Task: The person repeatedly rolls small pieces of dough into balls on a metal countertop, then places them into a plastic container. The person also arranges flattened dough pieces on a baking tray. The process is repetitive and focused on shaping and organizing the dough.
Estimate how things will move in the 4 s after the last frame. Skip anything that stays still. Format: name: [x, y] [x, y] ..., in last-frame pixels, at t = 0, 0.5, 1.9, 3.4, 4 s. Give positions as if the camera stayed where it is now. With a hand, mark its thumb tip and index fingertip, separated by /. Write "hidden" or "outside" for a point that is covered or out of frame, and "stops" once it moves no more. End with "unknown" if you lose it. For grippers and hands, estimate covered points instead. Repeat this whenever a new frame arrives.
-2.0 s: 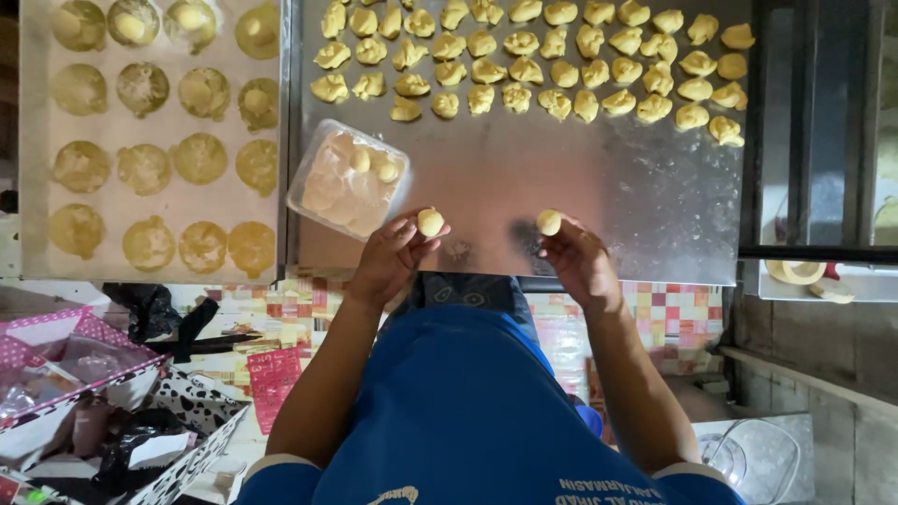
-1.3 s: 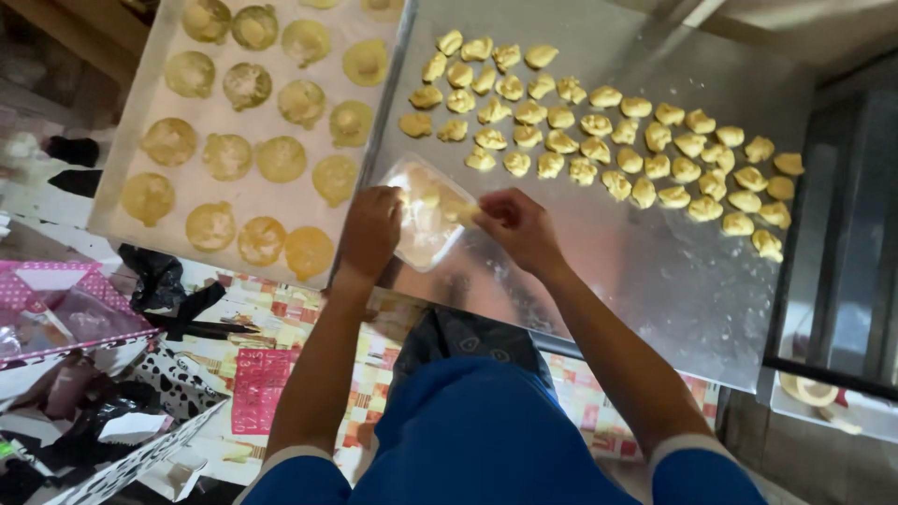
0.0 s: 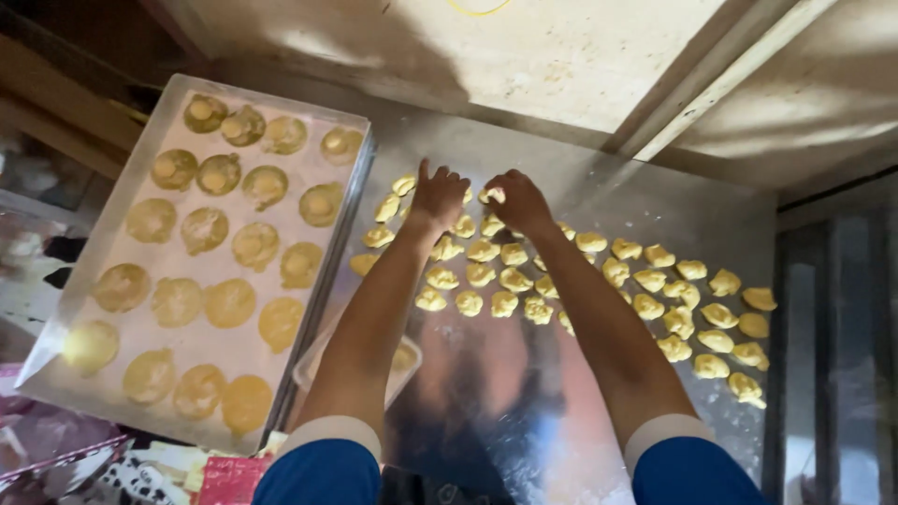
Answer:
left hand: [459, 201]/[466, 184] [455, 192]/[455, 177] [514, 461]/[522, 423] [499, 484]/[504, 438] [471, 449]/[480, 420]
right hand: [491, 199]/[487, 190] [531, 247]/[536, 233] [541, 467]/[555, 430] [554, 501]/[563, 469] [565, 483]/[574, 450]

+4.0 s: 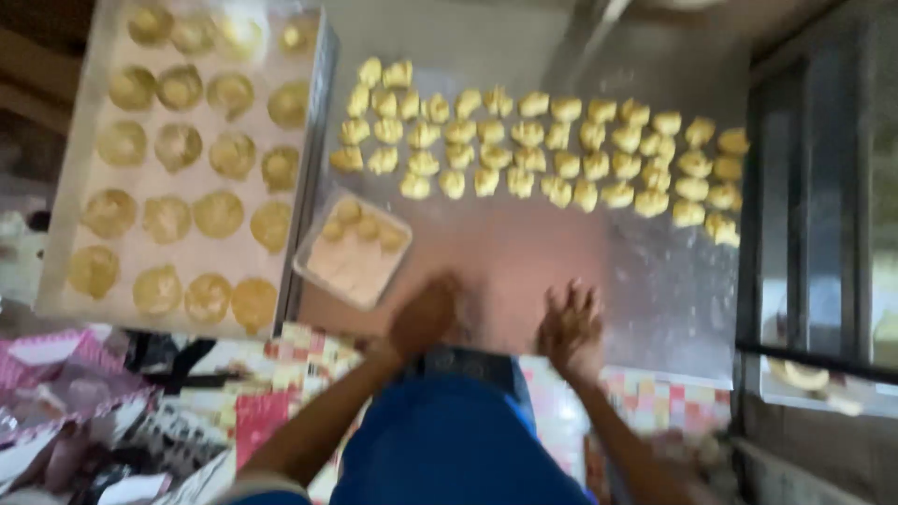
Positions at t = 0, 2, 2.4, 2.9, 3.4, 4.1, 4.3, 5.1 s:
left hand: [461, 298]/[465, 272] [498, 290]/[501, 268] [476, 275]/[475, 258] [500, 289]/[501, 277] [469, 272]/[467, 270] [475, 296]/[477, 283] [467, 279]/[472, 266] [463, 304]/[467, 278]
right hand: [544, 306]/[549, 274] [527, 280]/[529, 252] [539, 276]/[541, 248] [518, 283]/[522, 255] [541, 278]/[542, 250] [525, 293]/[527, 266] [543, 263]/[541, 240] [541, 299]/[547, 276]

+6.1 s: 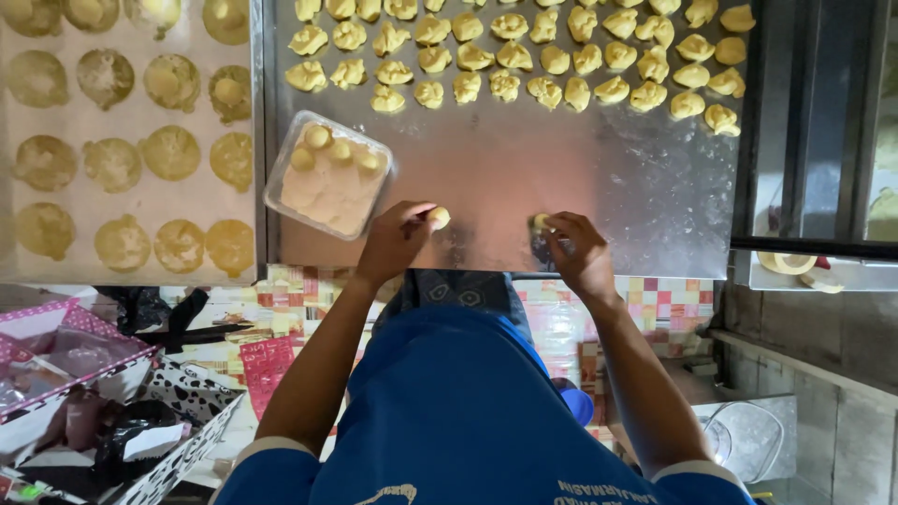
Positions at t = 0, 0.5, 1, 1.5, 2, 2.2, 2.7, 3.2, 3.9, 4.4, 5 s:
small yellow dough piece: [438, 217] [412, 217] [303, 176] [310, 173] stops
small yellow dough piece: [542, 222] [512, 217] [362, 185] [351, 181] [342, 178] stops
small yellow dough piece: outside outside outside outside outside outside [415, 124] hidden hidden hidden hidden
small yellow dough piece: outside outside outside outside outside outside [505, 118] hidden hidden hidden hidden
left hand: [435, 221]/[434, 206] [397, 224]/[396, 214] [299, 187]/[296, 172] [303, 167]/[298, 152] outside outside [390, 114]/[386, 107] [453, 170]/[456, 144] [451, 198]/[455, 157] [495, 216]/[498, 183] [474, 216]/[478, 191]
right hand: [546, 229]/[546, 219] [526, 220]/[514, 209] [359, 193]/[358, 176] [329, 168]/[323, 153] outside outside [514, 115]/[512, 101] [545, 176]/[556, 138] [545, 185]/[558, 147] [518, 201]/[523, 167] [524, 213]/[528, 178]

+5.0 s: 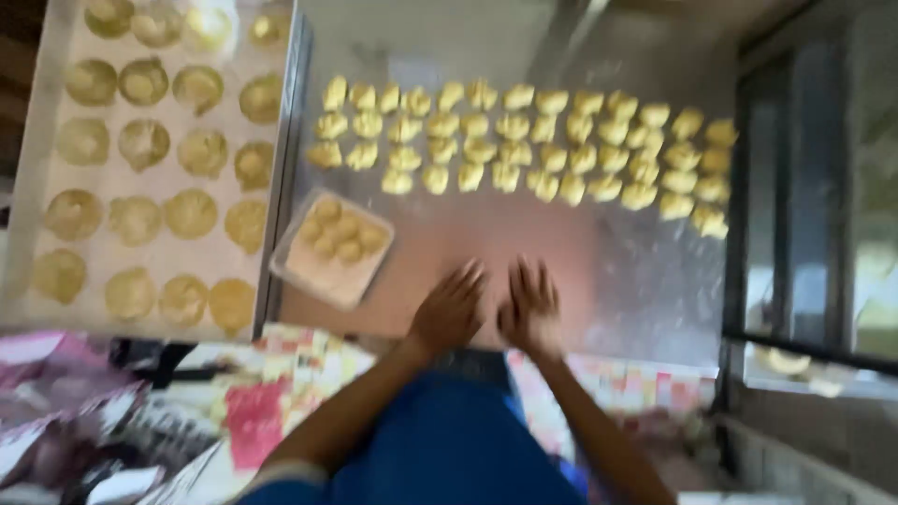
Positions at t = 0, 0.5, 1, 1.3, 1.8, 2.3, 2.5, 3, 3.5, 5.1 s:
left hand: [466, 303]/[471, 279] [445, 274]/[447, 255] [477, 294]/[482, 266] [477, 292]/[482, 264] [454, 280]/[454, 262] [472, 273]/[475, 257] [475, 279]/[477, 260] [446, 276]/[447, 262] [471, 286]/[472, 273] [479, 290]/[481, 276]
right hand: [514, 303]/[520, 271] [552, 278]/[550, 252] [508, 283]/[514, 256] [518, 281]/[517, 252] [535, 282]/[539, 253] [522, 266]/[522, 241] [508, 279]/[510, 252] [531, 289]/[533, 265] [509, 276]/[507, 250] [504, 280]/[505, 253]

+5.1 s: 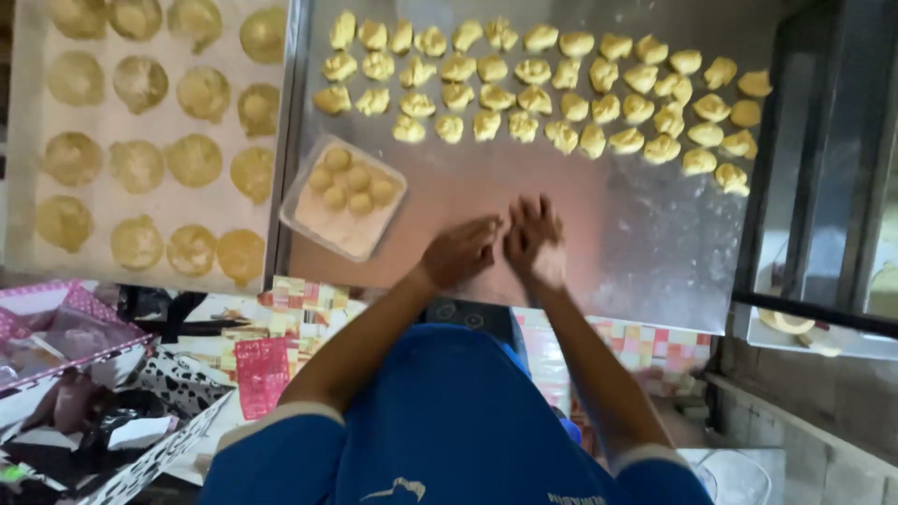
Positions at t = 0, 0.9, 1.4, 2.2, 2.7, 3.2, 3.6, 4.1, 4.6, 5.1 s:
clear plastic container of flour: [344, 198] [344, 198] [344, 198] [344, 198] [344, 198] [344, 198] [332, 206] [340, 216] stops
small yellow dough piece: hidden hidden [448, 248] [443, 260] [378, 261] hidden hidden hidden hidden [347, 260]
small yellow dough piece: hidden hidden [547, 251] [557, 260] [473, 253] [365, 228] [364, 241] stops
small yellow dough piece: [720, 73] [720, 73] [720, 73] [720, 73] [720, 73] [720, 73] [720, 73] [720, 73] [717, 72] [511, 235]
small yellow dough piece: [755, 84] [755, 84] [755, 84] [755, 84] [755, 84] [755, 84] [755, 84] [738, 95] [730, 95] [634, 208]
left hand: [488, 250]/[491, 236] [477, 260]/[483, 243] [427, 243]/[431, 226] [433, 261]/[440, 245] [374, 273]/[370, 251] [346, 252]/[343, 241] [366, 249]/[348, 231] [650, 123]/[660, 107] [717, 68]/[717, 71] [509, 234]/[514, 223]
right hand: [514, 241]/[516, 213] [519, 247]/[524, 224] [639, 256]/[646, 240] [568, 264]/[567, 250] [484, 255]/[474, 238] [360, 232]/[359, 225] [417, 209]/[412, 194] [732, 104]/[745, 82] [734, 98]/[743, 80] [651, 220]/[653, 213]

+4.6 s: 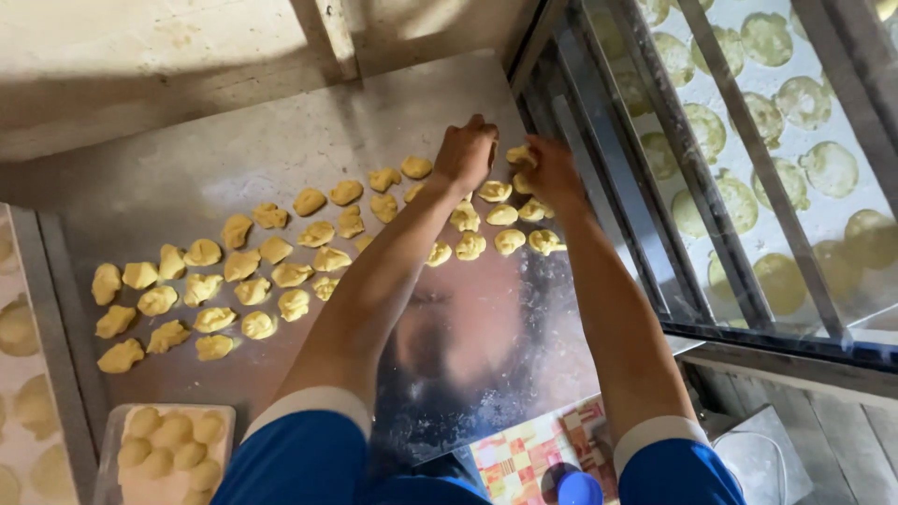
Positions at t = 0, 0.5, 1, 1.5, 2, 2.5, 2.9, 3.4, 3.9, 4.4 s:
small yellow dough piece: [491, 149] [360, 401] hidden hidden hidden hidden hidden hidden hidden hidden
small yellow dough piece: [519, 154] [471, 309] hidden hidden hidden hidden hidden hidden hidden hidden
left hand: [490, 146]/[492, 147] [356, 403]/[358, 387] [364, 378]/[359, 352] [350, 421]/[345, 387] [392, 441]/[386, 407] [360, 394]/[350, 368] [355, 418]/[350, 394] [361, 398]/[356, 387] [373, 412]/[368, 388] [347, 402]/[341, 381]
right hand: [524, 154]/[523, 137] [493, 310]/[492, 303] [427, 352]/[424, 319] [438, 387]/[434, 351] [427, 410]/[421, 376] [431, 366]/[419, 335] [442, 384]/[429, 356] [419, 368]/[409, 340] [419, 400]/[408, 370] [433, 374]/[420, 347]

